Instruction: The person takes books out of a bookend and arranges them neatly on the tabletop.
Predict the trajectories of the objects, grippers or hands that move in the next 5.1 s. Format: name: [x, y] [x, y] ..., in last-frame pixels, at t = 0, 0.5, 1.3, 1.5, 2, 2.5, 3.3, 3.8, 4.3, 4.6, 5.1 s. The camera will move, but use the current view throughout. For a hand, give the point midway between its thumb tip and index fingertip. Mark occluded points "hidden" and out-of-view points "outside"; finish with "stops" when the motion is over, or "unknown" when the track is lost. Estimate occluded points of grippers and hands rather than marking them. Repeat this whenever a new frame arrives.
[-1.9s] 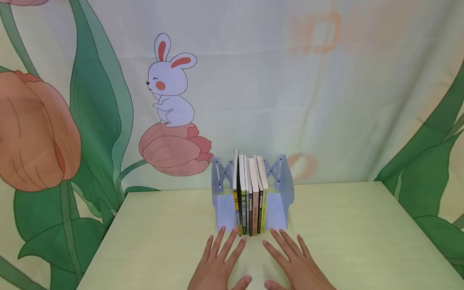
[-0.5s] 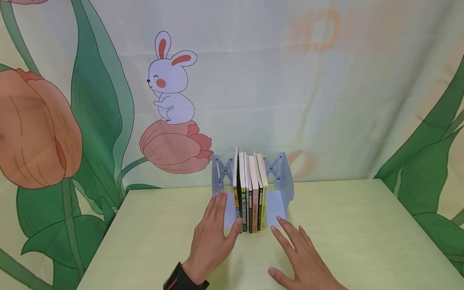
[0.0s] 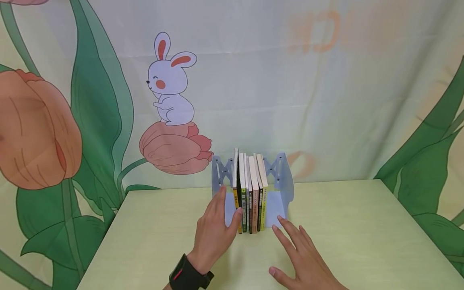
blue geography book with yellow spine: [237, 193] [237, 193] [237, 193] [237, 193] [237, 193] [236, 190] [236, 190] [236, 191] [235, 189] [235, 187] [235, 184]
left hand: [228, 192] [227, 186] [230, 182] [231, 182] [232, 180] [231, 180] [230, 184] [230, 183] [228, 182] [228, 180] [227, 177]

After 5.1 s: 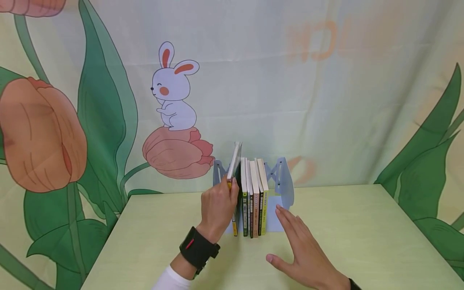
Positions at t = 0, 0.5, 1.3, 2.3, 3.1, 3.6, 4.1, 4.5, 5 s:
blue geography book with yellow spine: [236, 187] [235, 185] [235, 176] [232, 171] [228, 165] [224, 162] [220, 166] [221, 174] [233, 188]
left hand: [228, 181] [227, 177] [226, 170] [223, 164] [216, 166] [209, 161] [200, 164] [196, 167] [208, 177]
right hand: [262, 223] [262, 222] [262, 217] [261, 218] [262, 216] [264, 214] [266, 210] [268, 206] [264, 199]

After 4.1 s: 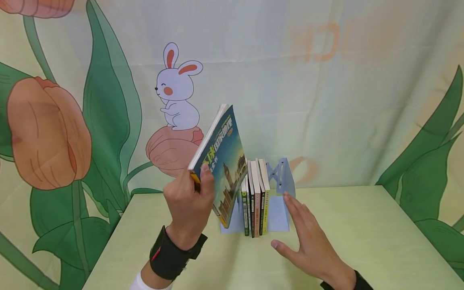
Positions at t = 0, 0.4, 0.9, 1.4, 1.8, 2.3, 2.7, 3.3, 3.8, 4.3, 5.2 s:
blue geography book with yellow spine: [223, 166] [224, 174] [236, 188] [248, 208] [250, 215] [250, 223] [250, 226] [253, 229] [254, 231] [256, 230] [262, 226]
left hand: [204, 164] [199, 167] [212, 177] [223, 187] [223, 188] [223, 190] [221, 191] [217, 189] [217, 189] [217, 189] [222, 204]
right hand: [268, 211] [270, 206] [267, 200] [265, 199] [265, 200] [266, 200] [266, 200] [270, 204] [274, 206] [276, 207] [283, 205]

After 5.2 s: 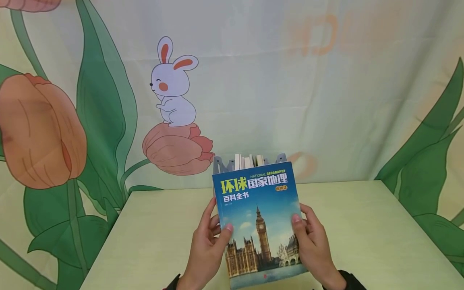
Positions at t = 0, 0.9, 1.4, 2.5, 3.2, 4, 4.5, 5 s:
blue geography book with yellow spine: [260, 223] [259, 236] [258, 244] [258, 257] [258, 263] [257, 269] [257, 272] [257, 274]
left hand: [219, 202] [220, 210] [221, 216] [223, 231] [224, 239] [225, 248] [226, 251] [226, 255]
right hand: [281, 202] [278, 217] [276, 220] [274, 233] [275, 240] [274, 250] [273, 253] [272, 256]

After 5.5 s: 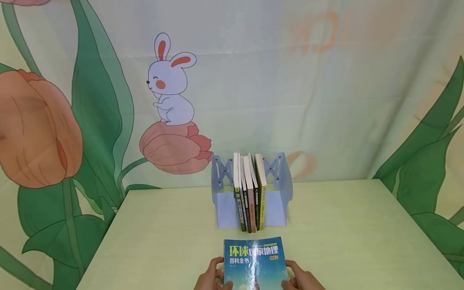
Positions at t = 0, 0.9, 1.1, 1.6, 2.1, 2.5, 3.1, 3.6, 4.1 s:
left hand: [224, 257] [224, 261] [222, 258] [223, 249] [227, 243] [226, 223] [225, 202] [228, 190] [230, 185]
right hand: [271, 258] [270, 263] [271, 260] [268, 253] [263, 247] [263, 240] [261, 235] [261, 233] [260, 231]

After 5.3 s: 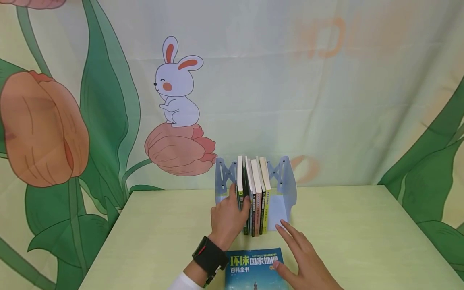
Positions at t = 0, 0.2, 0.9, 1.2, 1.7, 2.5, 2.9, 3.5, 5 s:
dark green paperback book: [241, 197] [241, 197] [241, 197] [241, 196] [239, 194] [238, 189] [237, 186] [235, 180] [233, 167]
left hand: [235, 185] [236, 185] [236, 185] [235, 184] [233, 182] [232, 178] [231, 174] [229, 170] [226, 160]
right hand: [263, 231] [265, 229] [265, 224] [265, 225] [264, 224] [265, 221] [265, 220] stops

